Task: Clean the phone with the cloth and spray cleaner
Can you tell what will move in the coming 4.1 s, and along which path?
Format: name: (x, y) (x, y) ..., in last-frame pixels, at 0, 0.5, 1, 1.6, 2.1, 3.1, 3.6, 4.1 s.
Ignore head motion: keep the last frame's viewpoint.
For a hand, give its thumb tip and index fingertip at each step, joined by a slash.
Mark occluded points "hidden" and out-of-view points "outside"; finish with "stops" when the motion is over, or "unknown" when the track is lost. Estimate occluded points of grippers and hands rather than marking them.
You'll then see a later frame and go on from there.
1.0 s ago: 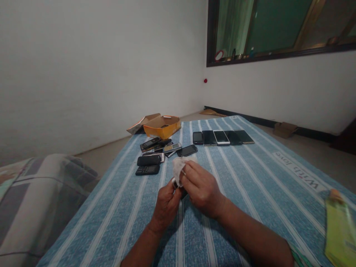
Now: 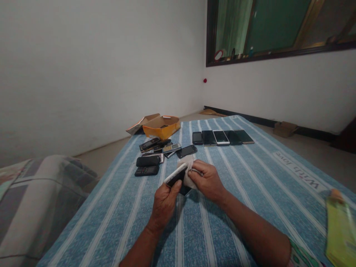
white-edged smartphone: (179, 179) (195, 181) (198, 182) (197, 179) (192, 180) (198, 179) stops
white wiping cloth: (189, 171) (188, 171) (184, 175) (182, 175) (195, 164) (187, 172) (188, 175) (186, 174)
left hand: (180, 180)/(184, 173) (185, 185)/(183, 176) (182, 184)/(186, 181) stops
right hand: (189, 172)/(184, 176) (191, 179)/(187, 180) (184, 183)/(183, 185) (187, 180)/(185, 183) (193, 171)/(192, 176) (183, 182)/(181, 186) (188, 181)/(185, 187) (186, 182)/(179, 183)

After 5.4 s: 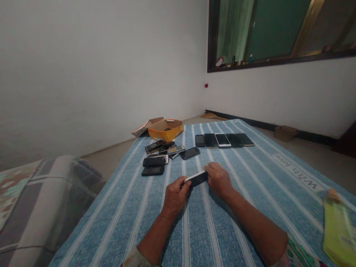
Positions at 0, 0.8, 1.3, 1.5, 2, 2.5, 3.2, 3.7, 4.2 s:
white wiping cloth: hidden (198, 171) (196, 173) (195, 173) hidden hidden hidden (211, 162) (215, 175)
right hand: (208, 172)/(201, 174) (198, 178)/(191, 180) (204, 175)/(197, 177) (196, 179)/(190, 182) (196, 180)/(189, 181) (208, 172)/(201, 173) (210, 171)/(202, 169) (214, 168)/(205, 165) (217, 167)/(210, 160)

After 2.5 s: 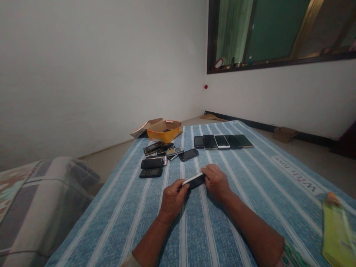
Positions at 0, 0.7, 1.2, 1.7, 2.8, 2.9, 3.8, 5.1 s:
white wiping cloth: hidden hidden (210, 164) (214, 177) (197, 171) (194, 172) stops
left hand: (188, 185)/(190, 186) (188, 184)/(190, 186) (188, 184)/(189, 186) (188, 184)/(189, 186) (192, 190)/(196, 188) (190, 190)/(194, 192) stops
right hand: (207, 174)/(200, 175) (209, 173)/(201, 171) (213, 170)/(204, 167) (216, 169)/(209, 162) (201, 175)/(191, 175) (194, 179)/(186, 179) (193, 171)/(186, 175) (195, 171)/(187, 176)

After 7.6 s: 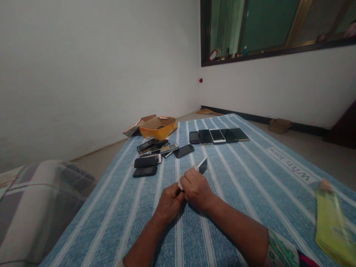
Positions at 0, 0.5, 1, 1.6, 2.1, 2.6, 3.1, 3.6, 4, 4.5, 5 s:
white wiping cloth: (182, 183) (198, 165) (197, 166) (195, 168) (187, 177) (193, 172) (203, 164) (203, 164) (187, 180) (192, 175) (187, 179)
right hand: (183, 179)/(183, 186) (197, 168)/(194, 171) (199, 169)/(193, 169) (196, 171)/(191, 170) (190, 179)/(184, 178) (194, 173)/(190, 177) (208, 163)/(201, 164) (207, 163)/(202, 166) (187, 179)/(188, 184) (193, 175)/(192, 180) (191, 180)/(188, 183)

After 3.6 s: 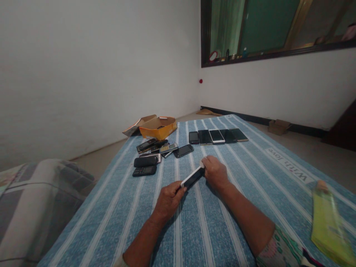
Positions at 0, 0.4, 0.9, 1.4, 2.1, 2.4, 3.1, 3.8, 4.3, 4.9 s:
white wiping cloth: (202, 164) (186, 179) (191, 175) (186, 178) hidden hidden hidden hidden (193, 170) hidden
right hand: (206, 163)/(202, 166) (186, 179)/(187, 183) (192, 175)/(191, 179) (190, 179)/(187, 183) (203, 170)/(196, 172) (196, 176)/(192, 180) (199, 173)/(194, 177) (202, 171)/(197, 173) (196, 176)/(191, 180) (197, 175)/(192, 178)

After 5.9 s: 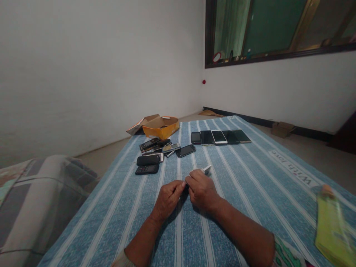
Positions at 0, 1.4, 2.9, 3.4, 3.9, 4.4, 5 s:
left hand: (185, 182)/(185, 195) (184, 181)/(185, 192) (185, 182)/(182, 195) (182, 182)/(183, 191) (184, 181)/(184, 192) (184, 186)/(179, 196) (183, 188)/(184, 187)
right hand: (191, 183)/(187, 187) (197, 177)/(191, 179) (187, 186)/(178, 175) (191, 189)/(176, 181) (188, 184)/(179, 183) (184, 187)/(180, 188) (193, 185)/(186, 185)

